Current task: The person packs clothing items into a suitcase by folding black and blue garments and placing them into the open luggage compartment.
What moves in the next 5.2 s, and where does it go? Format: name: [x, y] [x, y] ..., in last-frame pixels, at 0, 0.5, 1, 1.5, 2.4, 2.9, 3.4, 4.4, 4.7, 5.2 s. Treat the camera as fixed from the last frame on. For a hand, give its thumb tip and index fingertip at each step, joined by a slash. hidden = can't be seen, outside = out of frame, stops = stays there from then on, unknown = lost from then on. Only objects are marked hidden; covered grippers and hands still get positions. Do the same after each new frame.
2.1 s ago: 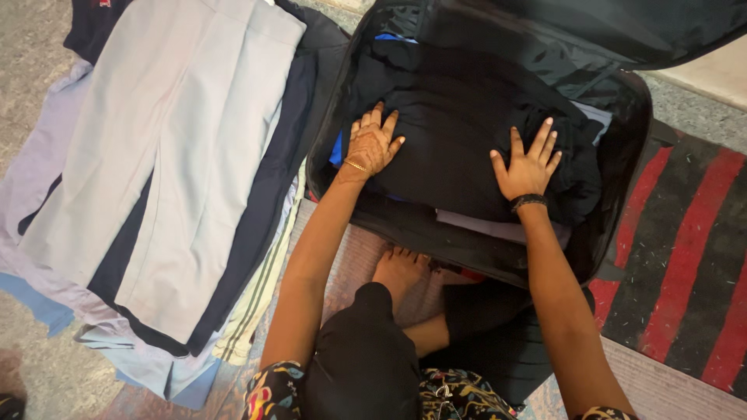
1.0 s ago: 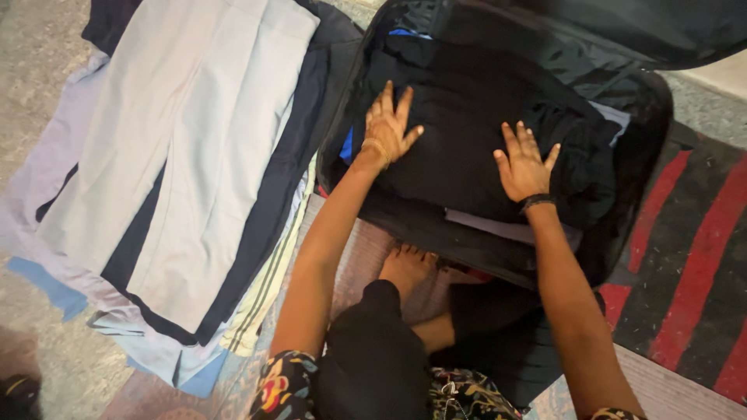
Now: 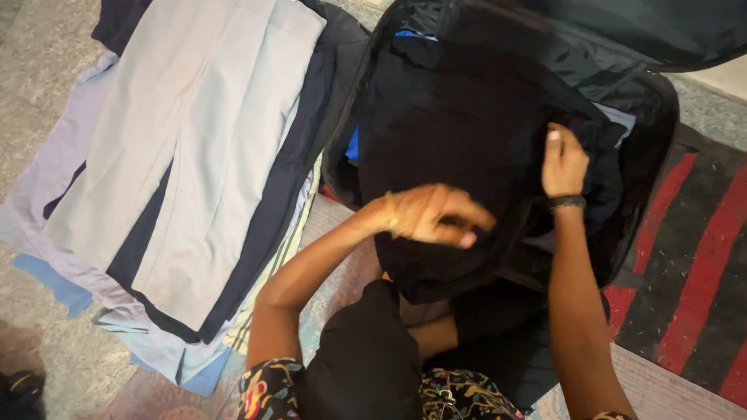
left hand: [467, 244]/[484, 227] [495, 286]/[514, 262] [519, 251]/[529, 215] [500, 234]/[508, 208] [501, 214]/[504, 176] [487, 170]/[470, 145] [481, 173]/[467, 146] [477, 163]/[466, 143] [475, 167]/[469, 144] [469, 165]/[465, 146]
right hand: [556, 131]/[554, 123] [557, 134]/[566, 116] [589, 137]/[593, 122] [542, 152]/[595, 122] [530, 146]/[572, 133] [503, 151]/[506, 132] [504, 149]/[521, 131] [534, 147]/[521, 133] [496, 169]/[483, 142] [502, 166]/[502, 145]

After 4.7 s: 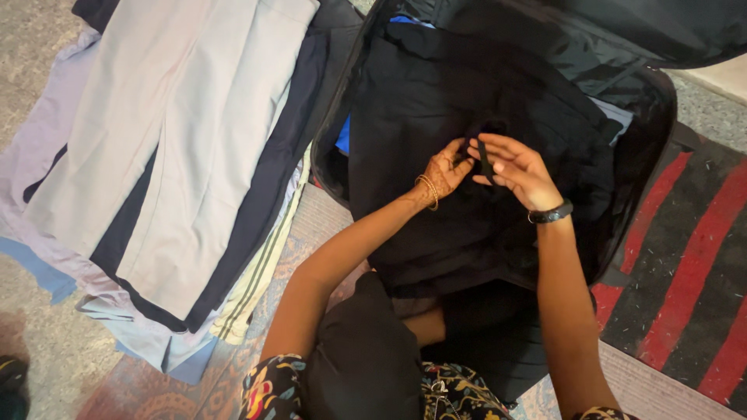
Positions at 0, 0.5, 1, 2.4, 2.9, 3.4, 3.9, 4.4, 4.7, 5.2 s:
black pants: [469, 152] [471, 153] [472, 152] [471, 153] [472, 154] [470, 154] [475, 154] [475, 154] [473, 150] [394, 146]
left hand: [473, 160]/[467, 137] [467, 158]/[463, 138] [473, 158]/[470, 135] [469, 147]/[465, 127] [471, 148]/[471, 129] [477, 146]/[455, 123] [471, 153]/[451, 128] [469, 152]/[453, 125] [444, 148]/[437, 114] [118, 112]/[90, 78]
right hand: [495, 163]/[483, 135] [501, 160]/[502, 138] [506, 154]/[507, 141] [491, 179]/[502, 158] [526, 153]/[529, 130] [498, 153]/[500, 119] [513, 151]/[525, 128] [513, 145]/[518, 132] [506, 151]/[514, 131] [498, 153]/[512, 129]

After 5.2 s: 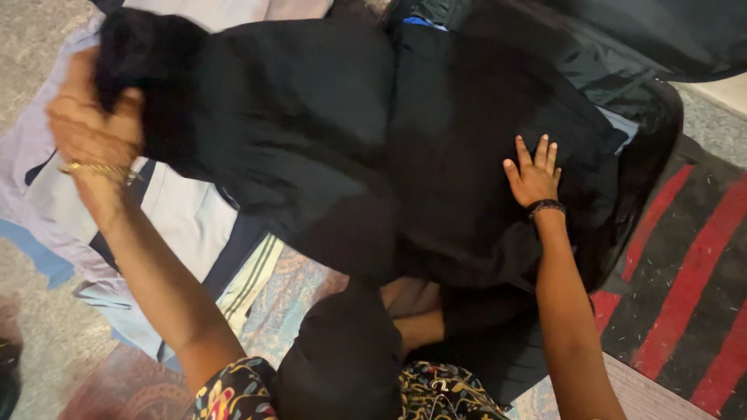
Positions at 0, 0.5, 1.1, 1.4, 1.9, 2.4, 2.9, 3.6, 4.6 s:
black pants: [403, 149] [433, 159] [435, 156] [435, 164] [469, 171] [481, 189] [488, 164] stops
left hand: [134, 101]/[110, 67] [258, 151]/[230, 128] [262, 104]/[255, 91] [339, 66]/[339, 62] [336, 20]/[332, 15] [470, 89]/[477, 53] [461, 159]/[468, 122] stops
right hand: [505, 161]/[520, 138] [520, 159]/[528, 147] [579, 147]/[635, 123] [595, 143]/[619, 123] unknown

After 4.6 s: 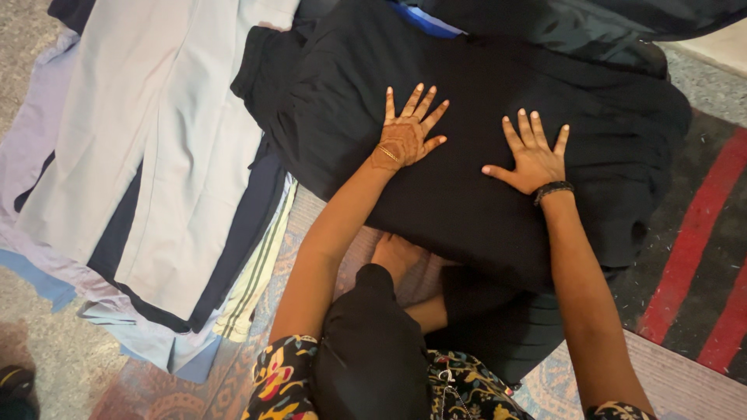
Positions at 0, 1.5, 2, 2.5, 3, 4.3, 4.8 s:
black pants: [473, 142] [473, 142] [473, 142] [473, 142] [473, 142] [473, 182] [448, 223]
left hand: [447, 138]/[447, 102] [447, 137]/[447, 102] [446, 137]/[446, 102] [444, 137]/[444, 101] [277, 121]/[276, 116] [171, 160]/[182, 187] [24, 189]/[19, 173]
right hand: [480, 170]/[506, 119] [482, 165]/[506, 120] [482, 166]/[505, 120] [481, 166]/[504, 119] [672, 254]/[679, 251] unknown

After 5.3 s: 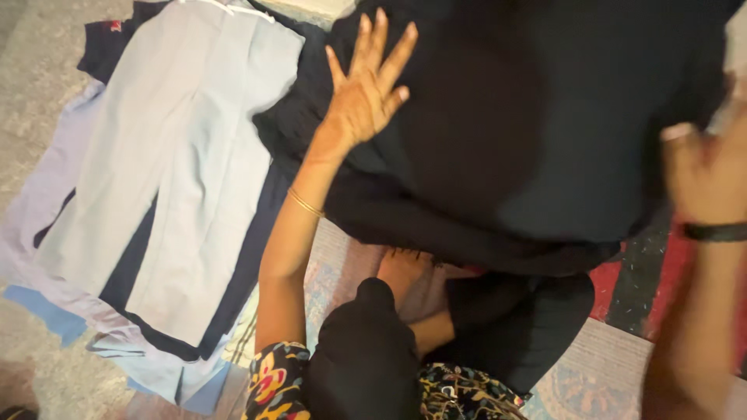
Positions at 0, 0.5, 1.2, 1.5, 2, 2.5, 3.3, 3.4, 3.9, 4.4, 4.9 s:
black pants: [490, 134] [464, 142] [464, 142] [464, 142] [464, 142] [458, 142] [483, 145] [485, 144] [492, 170] [484, 174] [482, 174]
left hand: [406, 91]/[409, 31] [409, 133]/[408, 99] [411, 140]/[410, 109] [410, 139]/[408, 109] [406, 135]/[399, 122] [418, 132]/[418, 97] [421, 161]/[437, 127] [421, 159]/[438, 128] [419, 153]/[437, 121] [450, 199]/[469, 169] [486, 267]/[497, 256]

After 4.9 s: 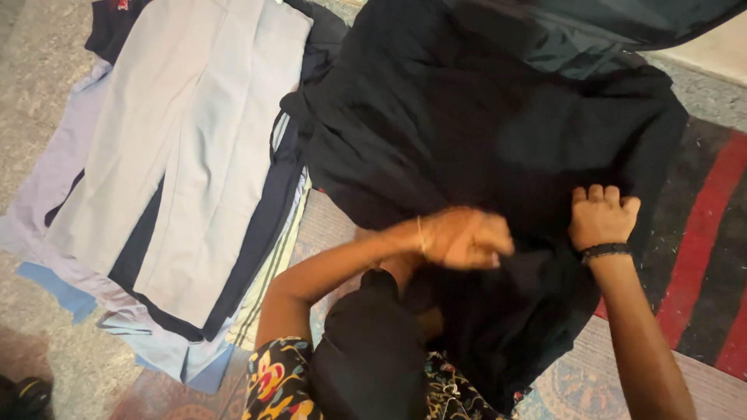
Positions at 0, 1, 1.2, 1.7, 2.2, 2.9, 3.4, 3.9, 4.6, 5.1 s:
black pants: [490, 169] [490, 243] [490, 238] [473, 238] [535, 175] [514, 193] [492, 138] [488, 135] [469, 148] [476, 154]
left hand: [488, 266]/[501, 255] [343, 137]/[312, 99] [340, 141]/[308, 101] [327, 164]/[317, 159] [422, 66]/outside [366, 177]/[362, 176] unknown
right hand: [583, 206]/[583, 202] [597, 225]/[619, 213] [636, 271]/[670, 258] [600, 233]/[610, 225] unknown

